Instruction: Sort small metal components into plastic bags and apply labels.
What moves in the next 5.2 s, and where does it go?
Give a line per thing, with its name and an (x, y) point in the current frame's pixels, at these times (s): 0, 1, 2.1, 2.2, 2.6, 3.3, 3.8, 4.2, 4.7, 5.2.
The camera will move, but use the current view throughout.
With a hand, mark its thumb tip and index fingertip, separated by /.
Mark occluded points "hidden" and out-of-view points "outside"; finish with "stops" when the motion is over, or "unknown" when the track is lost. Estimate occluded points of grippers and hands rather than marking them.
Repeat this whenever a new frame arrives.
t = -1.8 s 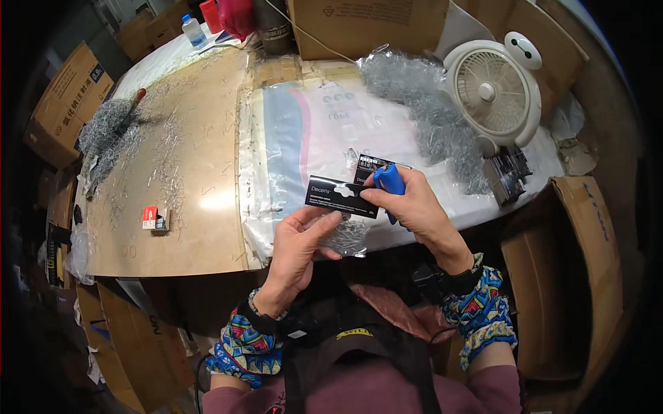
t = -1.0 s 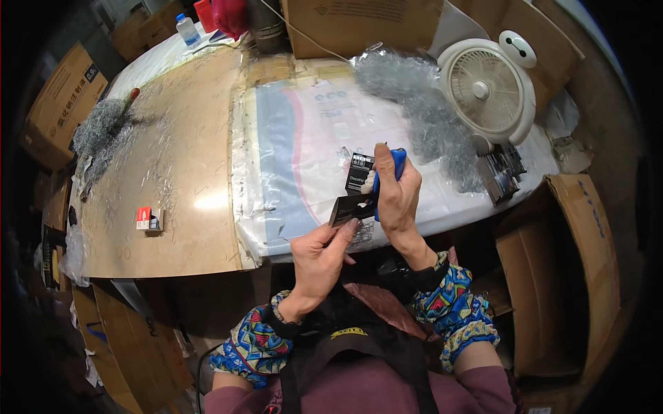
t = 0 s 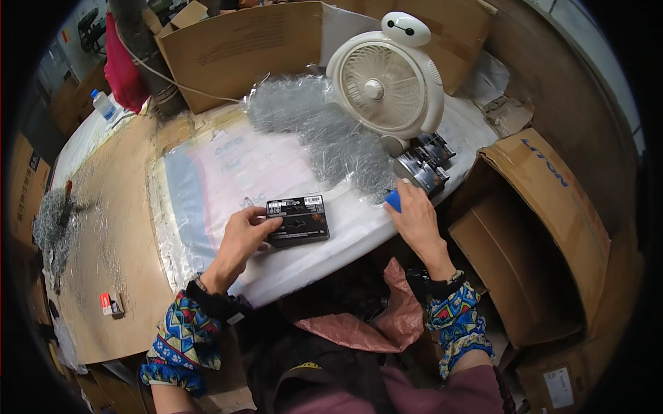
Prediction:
blue stapler: (394, 200) (369, 172) (377, 185) (377, 188) (353, 212) (395, 228) (377, 228) (377, 223) (381, 235) (361, 208)
stack of black label cards: (297, 220) (319, 211) stops
pile of filled plastic bags: (321, 129) (313, 126) (302, 129) stops
clear bag of metal hooks: hidden hidden hidden hidden (283, 179) (340, 279) (347, 283) (353, 277) hidden hidden
black label card: hidden hidden hidden hidden (316, 210) (349, 231) (334, 248) (343, 251) (368, 259) hidden
left hand: (279, 219)/(273, 215) (334, 159)/(310, 143) (268, 165)/(261, 164) (273, 175)/(268, 177) (267, 175)/(267, 175) (325, 265)/(327, 260) (329, 263)/(335, 264) (339, 266)/(343, 269) (370, 275)/(369, 273) (286, 175)/(279, 179)
right hand: (391, 205)/(400, 181) (361, 182)/(368, 151) (353, 187)/(359, 171) (355, 192)/(359, 179) (357, 212)/(339, 198) (375, 228)/(373, 223) (354, 241)/(358, 238) (377, 188)/(364, 210) (377, 206)/(368, 226) (353, 215)/(342, 191)

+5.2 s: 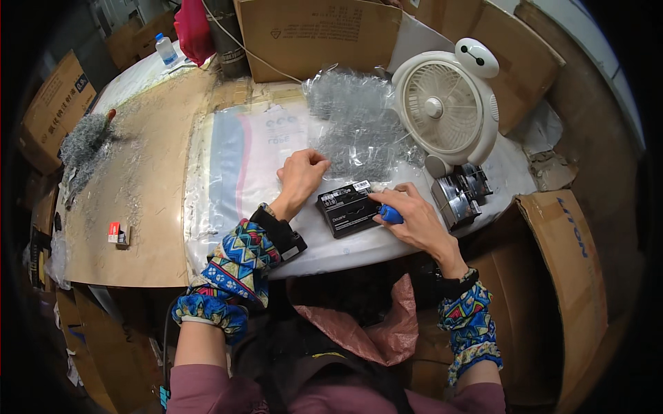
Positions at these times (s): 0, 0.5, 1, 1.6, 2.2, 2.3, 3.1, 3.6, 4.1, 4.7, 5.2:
blue stapler: (390, 214) (382, 220) (413, 220) (395, 218) (392, 218) (395, 220) (386, 208) (385, 214) (403, 213) (407, 202) (389, 213)
clear bag of metal hooks: (334, 164) (301, 179) (341, 243) (349, 260) (355, 262) (362, 268) hidden hidden hidden hidden hidden
black label card: (348, 205) (342, 208) (363, 197) (344, 226) (351, 234) (358, 242) hidden hidden hidden hidden hidden
clear bag of metal hooks: hidden hidden hidden hidden hidden hidden (327, 159) (283, 187) (334, 251) (344, 261) (358, 264)
black label card: hidden hidden hidden hidden hidden hidden (345, 205) (345, 205) (355, 205) (346, 227) (358, 236)
left hand: (326, 162)/(319, 164) (279, 169)/(288, 165) (322, 227)/(328, 223) (339, 240)/(340, 240) (349, 249)/(350, 246) (355, 257)/(357, 254) (309, 156)/(303, 159) (256, 177)/(266, 176) (330, 232)/(332, 226) (338, 238)/(342, 244) (355, 253)/(356, 257)
right hand: (380, 219)/(377, 193) (375, 218)/(371, 204) (392, 208)/(392, 205) (370, 224)/(374, 220) (404, 185)/(385, 201) (404, 188)/(387, 203) (374, 212)/(374, 187) (373, 217)/(375, 199) (379, 207)/(381, 203) (403, 171)/(397, 179) (383, 188)/(377, 199)

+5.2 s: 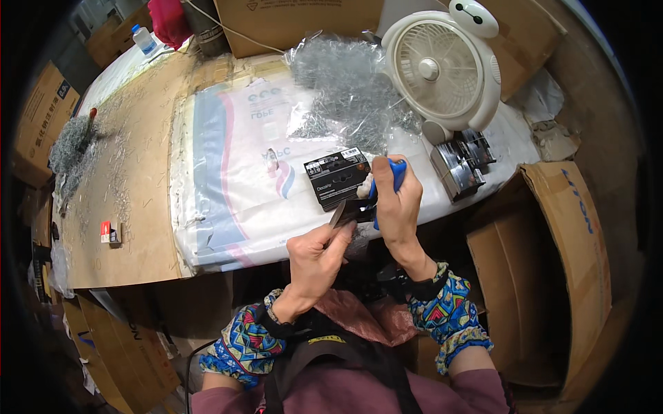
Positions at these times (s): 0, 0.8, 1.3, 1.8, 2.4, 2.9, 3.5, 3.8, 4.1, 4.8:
blue stapler: (385, 184) (378, 174) (405, 167) (378, 167) (391, 171) (378, 172) (377, 173) (384, 178) (391, 198) (378, 180)
clear bag of metal hooks: hidden (311, 125) (283, 182) (330, 224) (322, 216) (330, 224) (333, 221) (349, 228) hidden hidden
black label card: hidden (334, 174) (351, 147) (324, 183) (334, 160) (324, 186) (333, 191) (345, 204) (372, 224) hidden
left hand: (351, 229)/(353, 234) (293, 119)/(291, 123) (270, 173)/(276, 168) (321, 199)/(324, 196) (303, 198)/(311, 194) (314, 203)/(318, 199) (327, 208)/(329, 208) (341, 221)/(345, 216) (365, 243)/(366, 236) (293, 111)/(294, 110)
right hand: (377, 156)/(372, 169) (372, 174)/(365, 149) (379, 158)/(381, 153) (353, 181)/(356, 176) (360, 167)/(364, 161) (351, 183)/(355, 178) (383, 135)/(365, 157) (384, 146)/(376, 162) (398, 164)/(381, 184) (374, 180)/(367, 162)

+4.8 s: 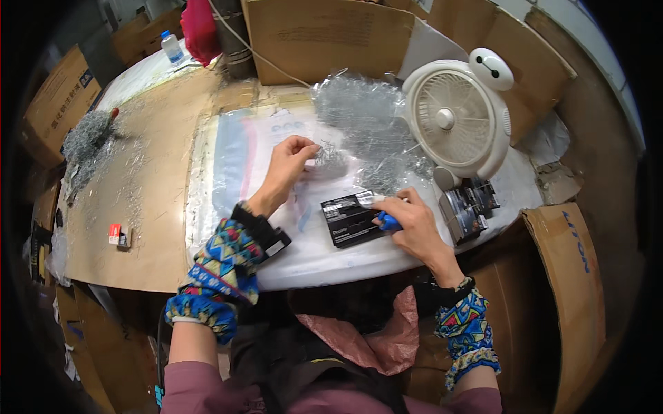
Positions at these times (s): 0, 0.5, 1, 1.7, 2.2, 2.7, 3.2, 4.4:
blue stapler: (387, 221) (409, 214) (381, 208) (391, 213) (416, 249) (395, 222) (416, 210) (399, 210)
clear bag of metal hooks: (325, 161) (317, 233) (334, 252) (354, 256) (383, 296) hidden hidden hidden
black label card: (351, 213) (357, 197) (330, 217) (355, 236) (400, 271) hidden hidden hidden
clear bag of metal hooks: hidden hidden hidden hidden hidden (345, 174) (296, 208) (340, 262)
black label card: hidden hidden hidden hidden hidden (352, 212) (369, 197) (345, 235)
left hand: (314, 148)/(315, 147) (304, 219)/(309, 215) (321, 230)/(326, 234) (354, 252)/(356, 246) (354, 195)/(350, 202) (329, 159)/(330, 161) (295, 202)/(297, 190) (337, 245)/(337, 249)
right hand: (384, 221)/(379, 205) (388, 205)/(390, 200) (357, 215)/(362, 210) (392, 183)/(381, 197) (425, 217)/(409, 236) (382, 220)/(388, 195) (391, 210)/(396, 202) (405, 174)/(384, 193)

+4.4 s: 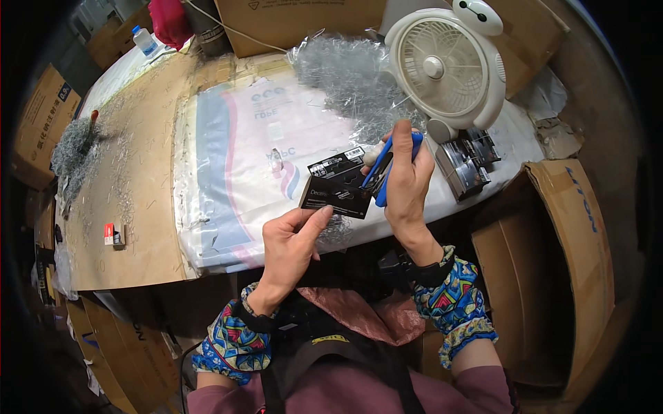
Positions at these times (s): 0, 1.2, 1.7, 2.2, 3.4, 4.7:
blue stapler: (392, 166) (417, 188) (373, 179) (404, 165) (387, 170) (382, 178)
clear bag of metal hooks: hidden (363, 131) (299, 131) (313, 198) (359, 233) hidden
black label card: hidden (344, 175) (338, 174) (348, 153) (354, 202) hidden
left hand: (328, 210)/(330, 215) (346, 129)/(336, 127) (281, 114)/(285, 116) (295, 187)/(299, 180) (350, 223)/(352, 215) (260, 142)/(272, 140)
right hand: (393, 125)/(374, 149) (401, 179)/(404, 178) (374, 184)/(361, 161) (379, 157)/(381, 152) (385, 136)/(376, 157) (380, 183)/(367, 166)

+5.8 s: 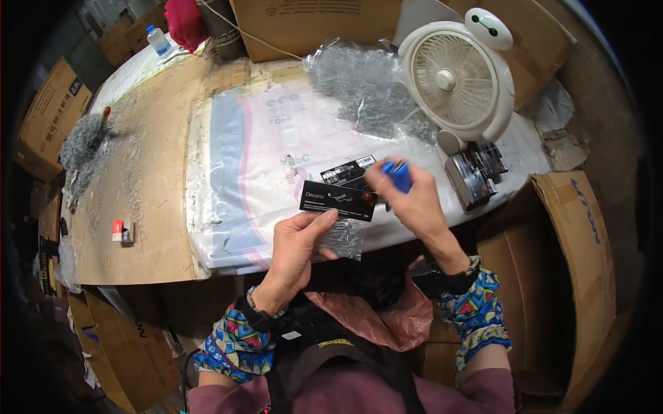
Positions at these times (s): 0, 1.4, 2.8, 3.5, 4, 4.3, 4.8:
blue stapler: (397, 177) (388, 185) (410, 166) (400, 199) (403, 198) (399, 179) (418, 179)
clear bag of metal hooks: hidden (375, 134) (344, 235) hidden hidden hidden hidden
black label card: hidden (352, 183) (344, 201) (381, 222) hidden hidden hidden
clear bag of metal hooks: hidden hidden hidden hidden (354, 113) (324, 127) (325, 208)
black label card: hidden hidden hidden hidden (358, 180) (358, 178) (363, 163)
left hand: (334, 212)/(339, 221) (365, 123)/(358, 122) (334, 215)/(339, 219) (377, 239)/(370, 243) (335, 107)/(327, 108) (309, 111)/(309, 111) (308, 192)/(314, 185)
right hand: (369, 179)/(374, 176) (377, 190)/(376, 168) (403, 131)/(396, 143) (409, 165)/(392, 179) (379, 195)/(384, 192) (386, 186)/(384, 165) (394, 169)/(397, 164)

